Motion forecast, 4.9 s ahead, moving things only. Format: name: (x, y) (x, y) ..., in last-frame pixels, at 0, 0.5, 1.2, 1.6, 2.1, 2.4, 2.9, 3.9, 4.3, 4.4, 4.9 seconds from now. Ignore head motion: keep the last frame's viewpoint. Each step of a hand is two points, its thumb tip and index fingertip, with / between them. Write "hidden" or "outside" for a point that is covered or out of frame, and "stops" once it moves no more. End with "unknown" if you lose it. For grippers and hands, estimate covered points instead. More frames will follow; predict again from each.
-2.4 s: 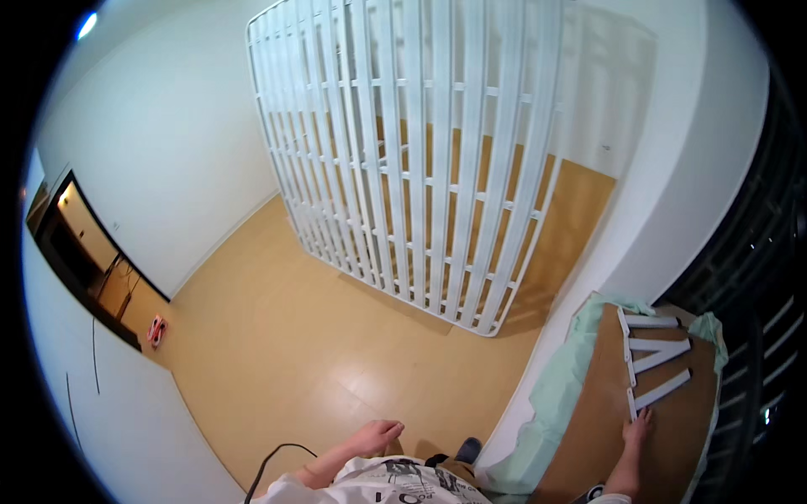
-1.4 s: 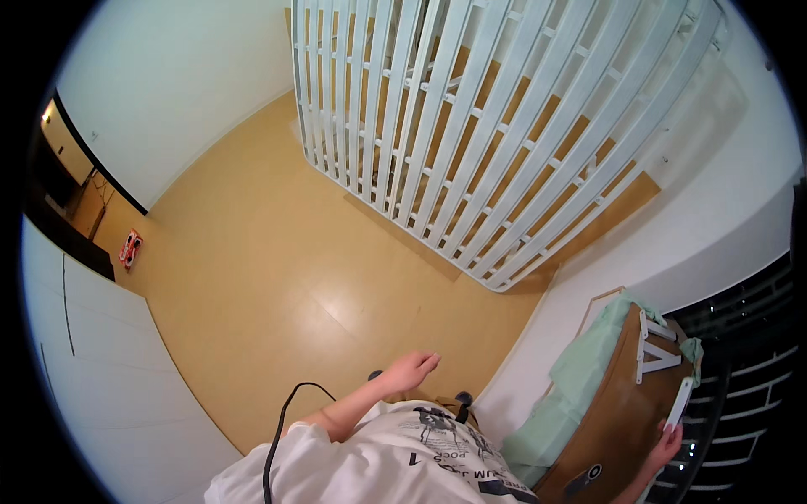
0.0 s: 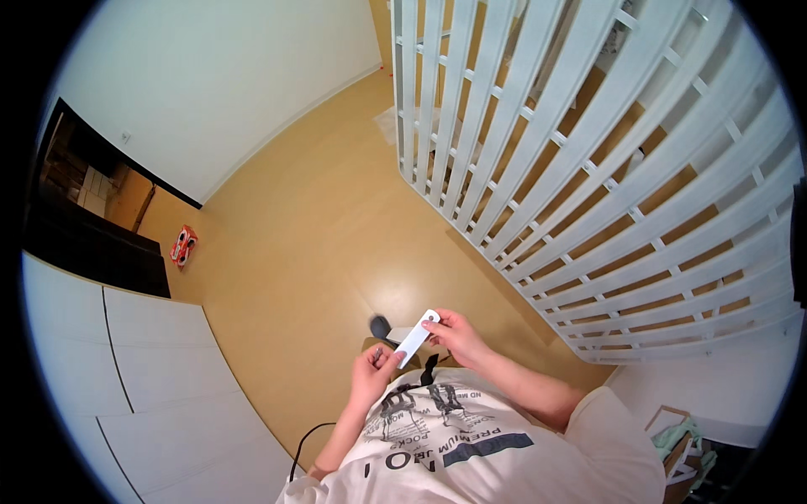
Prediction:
white metal bed leg with mounting plate: (411, 338) (330, 231) (290, 138) (292, 177) (271, 227) (266, 279) (258, 317) (260, 173) (298, 136) (308, 129) (345, 100)
left hand: (401, 353)/(394, 365) (327, 249)/(308, 252) (278, 147)/(266, 149) (281, 177)/(281, 176) (268, 222)/(272, 219) (267, 269)/(268, 262) (263, 313)/(264, 300) (265, 166)/(264, 169) (285, 121)/(280, 124) (289, 112)/(284, 114) (365, 15)/(371, 11)
right hand: (426, 323)/(422, 326) (349, 226)/(351, 225) (298, 141)/(302, 139) (297, 183)/(302, 185) (278, 236)/(285, 237) (267, 285)/(279, 288) (255, 318)/(266, 320) (259, 181)/(267, 177) (293, 141)/(302, 146) (304, 133)/(313, 136) (343, 106)/(349, 107)

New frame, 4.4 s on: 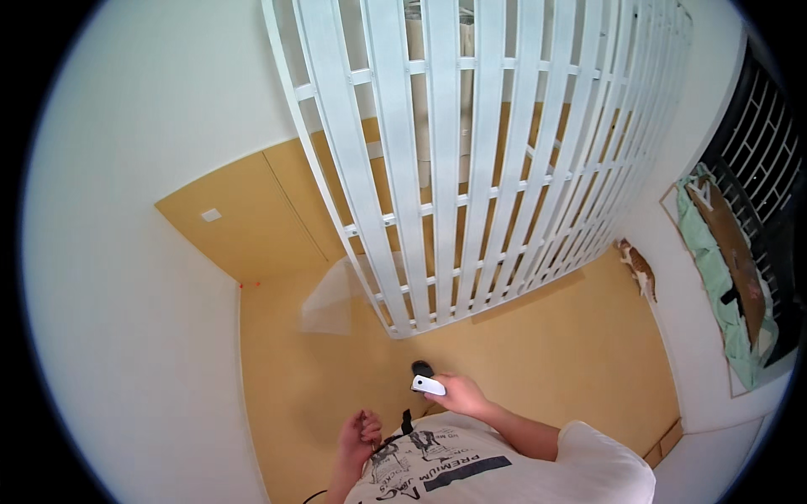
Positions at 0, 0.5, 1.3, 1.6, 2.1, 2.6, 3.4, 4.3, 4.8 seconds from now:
white metal bed leg with mounting plate: (427, 387) (408, 331) (443, 216) (426, 287) (419, 287) (398, 267) (380, 287) (487, 402) (650, 356)
white slatted bed frame: (498, 157) (498, 157) (435, 94) (426, 115) (421, 110) (427, 76) (416, 82) (510, 180) (510, 180)
left hand: (356, 407)/(361, 414) (302, 224)/(297, 214) (341, 194)/(335, 181) (339, 186)/(330, 179) (334, 188)/(327, 184) (339, 188)/(342, 181) (325, 191)/(344, 179) (438, 342)/(431, 342) (623, 373)/(632, 358)
right hand: (427, 395)/(432, 386) (413, 335)/(408, 330) (376, 247)/(389, 231) (370, 290)/(384, 283) (368, 287)/(386, 282) (356, 274)/(377, 268) (351, 291)/(375, 290) (479, 398)/(497, 392) (679, 367)/(679, 342)

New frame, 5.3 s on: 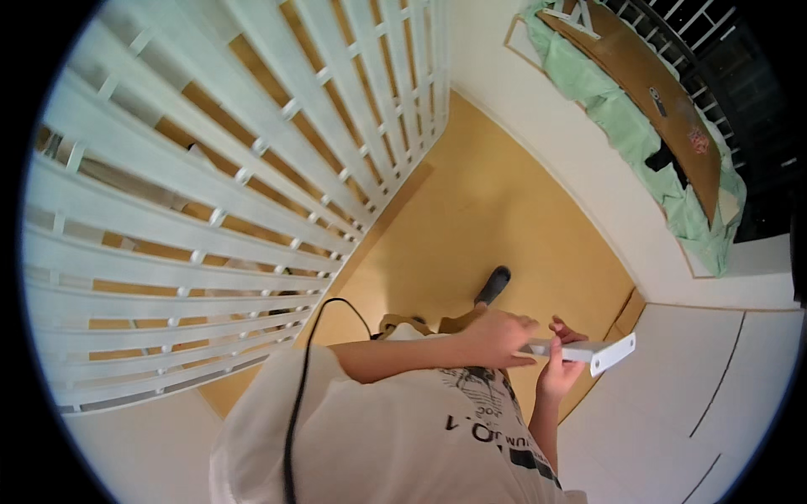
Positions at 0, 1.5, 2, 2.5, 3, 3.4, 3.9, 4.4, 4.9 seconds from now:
white metal bed leg with mounting plate: (561, 349) (588, 23) (622, 39) (637, 30) (607, 92) (535, 151) (520, 203) (389, 411) outside
white metal bed leg with mounting plate: hidden (557, 7) (577, 18) (579, 14) (607, 203) (595, 303) (563, 376) (449, 481) outside
white metal bed leg with mounting plate: hidden (571, 17) (572, 14) (573, 7) (597, 191) (600, 295) (567, 366) (452, 474) outside
white metal bed leg with mounting plate: hidden (581, 18) (618, 36) (628, 33) (602, 104) (527, 157) (512, 211) (385, 426) outside
left hand: (528, 354)/(523, 337) (559, 23)/(548, 18) (575, 27)/(563, 23) (589, 32)/(574, 32) (641, 211)/(633, 228) (621, 291)/(621, 291) (600, 359)/(601, 355) (481, 477)/(484, 467) outside
right hand: (551, 342)/(564, 338) (586, 32)/(581, 33) (619, 46)/(614, 44) (639, 37)/(628, 23) (614, 106)/(600, 92) (538, 166)/(525, 161) (505, 230)/(494, 224) (404, 419)/(384, 420) outside

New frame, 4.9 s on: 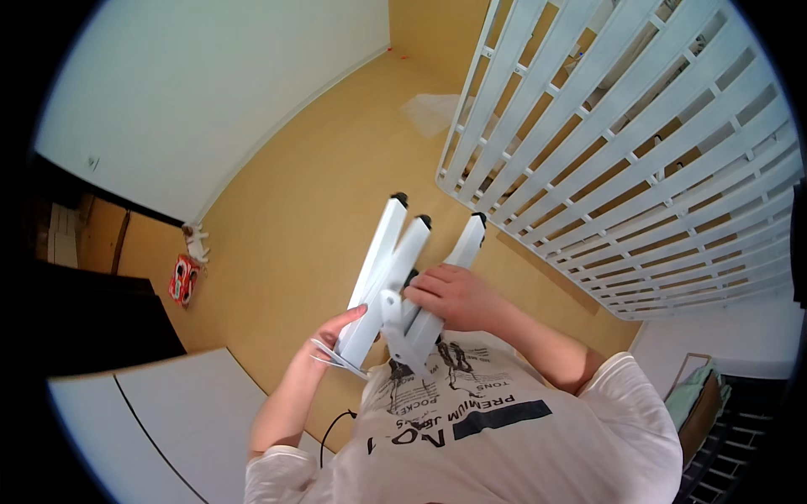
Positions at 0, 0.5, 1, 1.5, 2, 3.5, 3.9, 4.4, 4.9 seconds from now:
white metal bed leg with mounting plate: (444, 290) (336, 129) (344, 43) (402, 11) (465, 23) (459, 139) (459, 136) (463, 82) (445, 33)
white metal bed leg with mounting plate: (385, 290) (303, 151) (328, 42) (400, 3) outside (473, 120) stops
white metal bed leg with mounting plate: (375, 267) hidden hidden hidden outside (477, 118) stops
white metal bed leg with mounting plate: (406, 315) (351, 114) (356, 38) (411, 12) (470, 21) (456, 130) (458, 130) (465, 128) (465, 128)
left hand: (361, 306)/(378, 315) (280, 171)/(292, 183) (317, 49)/(317, 62) (389, 5)/(382, 15) outside/(450, 1) (459, 114)/(461, 110) (457, 114)/(460, 108) (443, 91)/(444, 91) (461, 60)/(458, 61)
right hand: (430, 306)/(411, 294) (321, 147)/(307, 136) (330, 52)/(327, 37) (391, 12)/(399, 1) (458, 19)/(469, 22) (473, 140)/(470, 148) (471, 137)/(467, 144) (465, 85)/(472, 90) (441, 31)/(453, 35)

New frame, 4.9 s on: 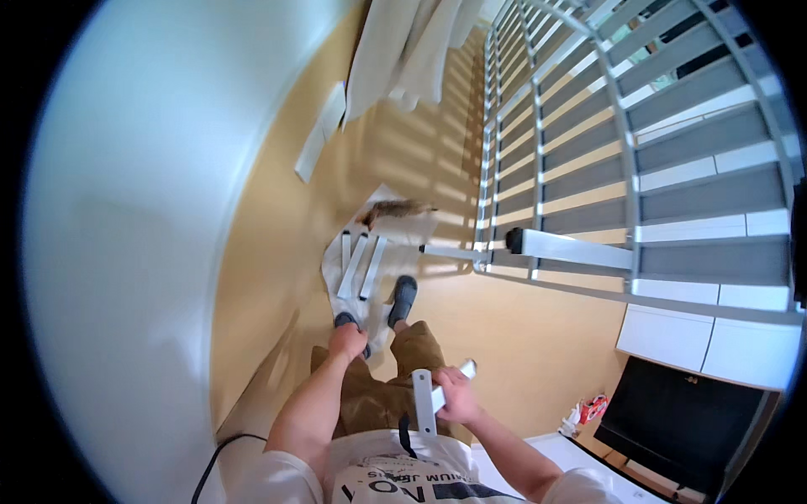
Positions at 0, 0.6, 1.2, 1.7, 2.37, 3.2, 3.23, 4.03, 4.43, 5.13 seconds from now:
white metal bed leg with mounting plate: (444, 391) (635, 349) (645, 333) (646, 328) (638, 335) (600, 356) (596, 339) (605, 61) (622, 43) outside
white slatted bed frame: (605, 139) (653, 147) (662, 155) (667, 168) (670, 155) (654, 2) outside outside stops
left hand: (364, 332)/(357, 334) (397, 159)/(383, 163) (382, 162)/(368, 163) (404, 88)/(399, 83) (391, 135)/(386, 130) (491, 94)/(490, 94) (491, 92)/(493, 91) (529, 88)/(527, 97) (606, 3)/(607, 3) outside
right hand: (433, 398)/(431, 379) (676, 337)/(677, 322) (667, 317)/(672, 310) (668, 314)/(670, 311) (665, 335)/(669, 333) (631, 341)/(627, 345) (629, 325)/(625, 331) (606, 64)/(607, 64) (616, 40)/(612, 32) outside

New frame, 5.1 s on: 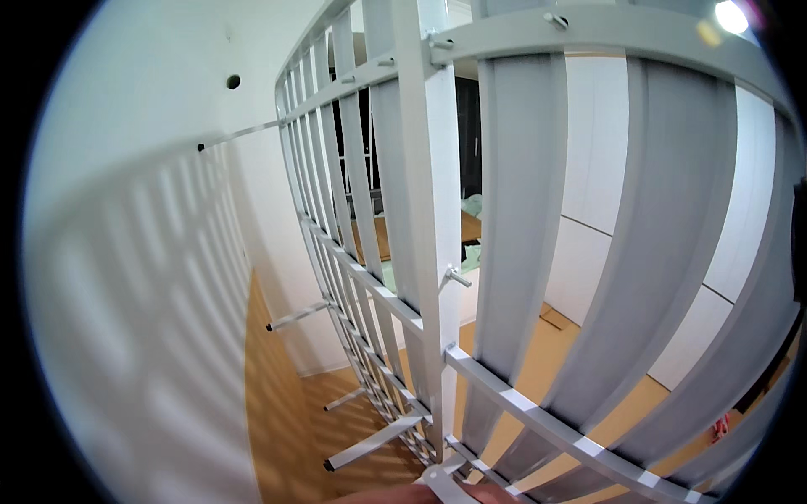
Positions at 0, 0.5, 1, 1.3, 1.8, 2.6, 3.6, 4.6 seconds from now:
white metal bed leg with mounting plate: (446, 486) hidden hidden hidden hidden outside (432, 490) (227, 229)
left hand: (426, 457)/(434, 468) (415, 439)/(426, 450) (362, 464)/(373, 472) (340, 481)/(350, 488) (323, 503)/outside (368, 481)/(376, 490) (395, 442)/(402, 445) (233, 263)/(218, 274)
right hand: outside/(441, 488) outside outside/(461, 500) outside/(448, 502) outside outside outside/(419, 489) (326, 167)/(379, 122)

